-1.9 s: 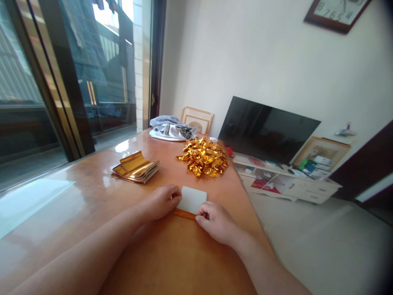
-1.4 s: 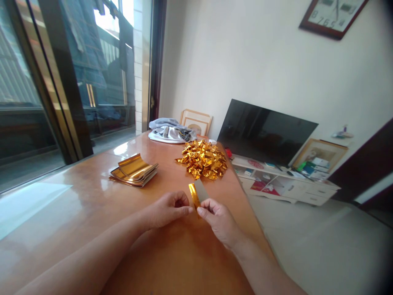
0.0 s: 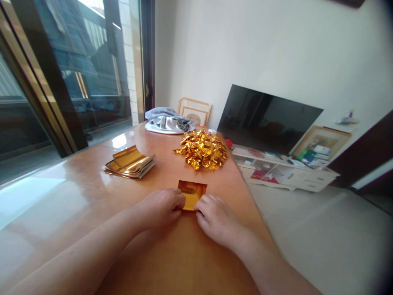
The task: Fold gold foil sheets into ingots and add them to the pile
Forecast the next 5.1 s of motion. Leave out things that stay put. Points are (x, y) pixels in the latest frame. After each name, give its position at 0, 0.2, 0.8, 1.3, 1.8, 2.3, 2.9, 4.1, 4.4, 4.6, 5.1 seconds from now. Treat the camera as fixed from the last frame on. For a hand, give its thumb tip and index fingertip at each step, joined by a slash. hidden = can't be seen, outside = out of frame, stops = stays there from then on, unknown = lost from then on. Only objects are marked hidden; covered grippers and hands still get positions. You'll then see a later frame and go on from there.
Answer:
left hand: (179, 211)/(178, 215) (177, 210)/(177, 214) (179, 202)/(179, 205) (176, 204)/(179, 204) (175, 206)/(180, 207) (176, 203)/(184, 207) (182, 209)/(186, 218) (185, 218)/(188, 218) (187, 217)/(188, 218) (185, 218)/(187, 219) (177, 216)/(179, 220)
right hand: (200, 213)/(198, 216) (199, 214)/(197, 214) (202, 205)/(200, 209) (201, 207)/(201, 207) (202, 208)/(201, 207) (201, 208)/(202, 208) (202, 207)/(201, 208) (191, 231)/(199, 206) (200, 215)/(205, 205) (196, 219)/(191, 205) (196, 225)/(192, 211)

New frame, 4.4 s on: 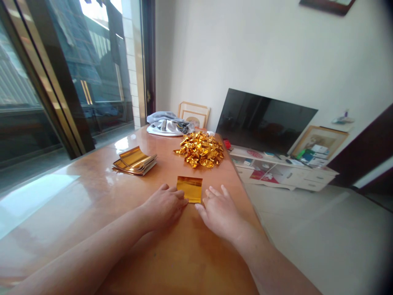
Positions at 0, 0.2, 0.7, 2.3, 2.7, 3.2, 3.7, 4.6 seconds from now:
gold foil sheet with white back: (189, 189) (189, 188) (189, 190) (187, 189) (190, 192) (191, 182) (189, 179) (189, 191)
left hand: (185, 208)/(186, 210) (184, 209)/(186, 211) (176, 207)/(178, 210) (176, 200)/(177, 199) (179, 198)/(180, 194) (190, 190)/(190, 188) (178, 185)/(178, 185) (183, 202)/(184, 205)
right hand: (196, 206)/(201, 198) (194, 209)/(189, 199) (194, 215)/(190, 204) (193, 202)/(192, 206) (196, 203)/(196, 204) (191, 194)/(192, 195) (193, 191)/(192, 190) (195, 206)/(193, 204)

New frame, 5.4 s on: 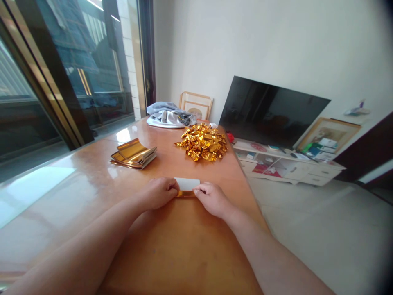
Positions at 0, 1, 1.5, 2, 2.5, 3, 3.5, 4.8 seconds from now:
left hand: (175, 191)/(177, 195) (176, 190)/(176, 192) (174, 191)/(176, 192) (174, 192)/(176, 193) (173, 191)/(182, 188) (185, 198)/(192, 199) (189, 206)/(190, 203) (192, 205)/(192, 199)

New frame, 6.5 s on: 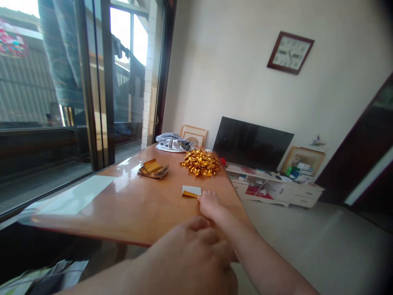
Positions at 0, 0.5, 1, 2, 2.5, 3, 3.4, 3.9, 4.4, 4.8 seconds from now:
gold foil sheet with white back: (192, 192) (191, 192) (192, 191) (191, 191) (191, 191) (185, 217) (179, 235) (178, 261) (176, 258) (177, 264)
right hand: (199, 202)/(200, 198) (196, 201)/(198, 194) (199, 198)/(201, 192) (200, 197)/(199, 192) (200, 196)/(199, 196) (197, 212)/(194, 212) (188, 228)/(187, 214) (188, 237)/(188, 242) (203, 232)/(201, 237) (190, 240)/(190, 244)

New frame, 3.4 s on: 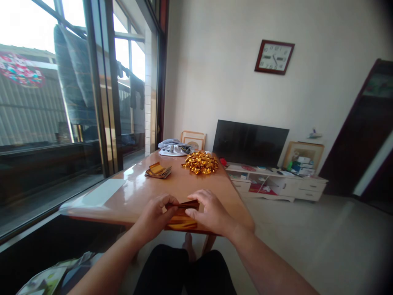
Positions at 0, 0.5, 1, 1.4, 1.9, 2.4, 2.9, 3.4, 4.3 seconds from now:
gold foil sheet with white back: (183, 216) (184, 234) (181, 231) (183, 235) (186, 229) (188, 219) (188, 209) stops
left hand: (176, 208)/(178, 208) (183, 217)/(183, 221) (177, 214)/(178, 220) (181, 217)/(182, 222) (171, 213)/(174, 216) (178, 211)/(182, 199) (177, 209)/(179, 210) (177, 208)/(180, 207) (188, 208)/(184, 213)
right hand: (190, 210)/(189, 200) (191, 217)/(191, 220) (202, 213)/(200, 216) (192, 218)/(192, 221) (199, 217)/(198, 219) (201, 212)/(199, 216) (201, 215)/(195, 214) (202, 216)/(198, 216) (199, 213)/(198, 208)

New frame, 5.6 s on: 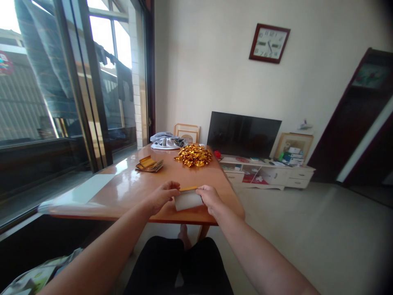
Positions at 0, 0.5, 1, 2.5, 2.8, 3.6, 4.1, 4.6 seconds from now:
left hand: (180, 192)/(182, 189) (179, 191)/(182, 188) (180, 195)/(183, 195) (187, 197)/(187, 198) (183, 193)/(186, 194) (182, 193)/(182, 199) (182, 200)/(182, 206) (180, 201)/(183, 205)
right hand: (196, 191)/(198, 194) (199, 193)/(199, 197) (199, 195)/(198, 198) (199, 197)/(198, 202) (199, 193)/(198, 195) (192, 205)/(190, 200) stops

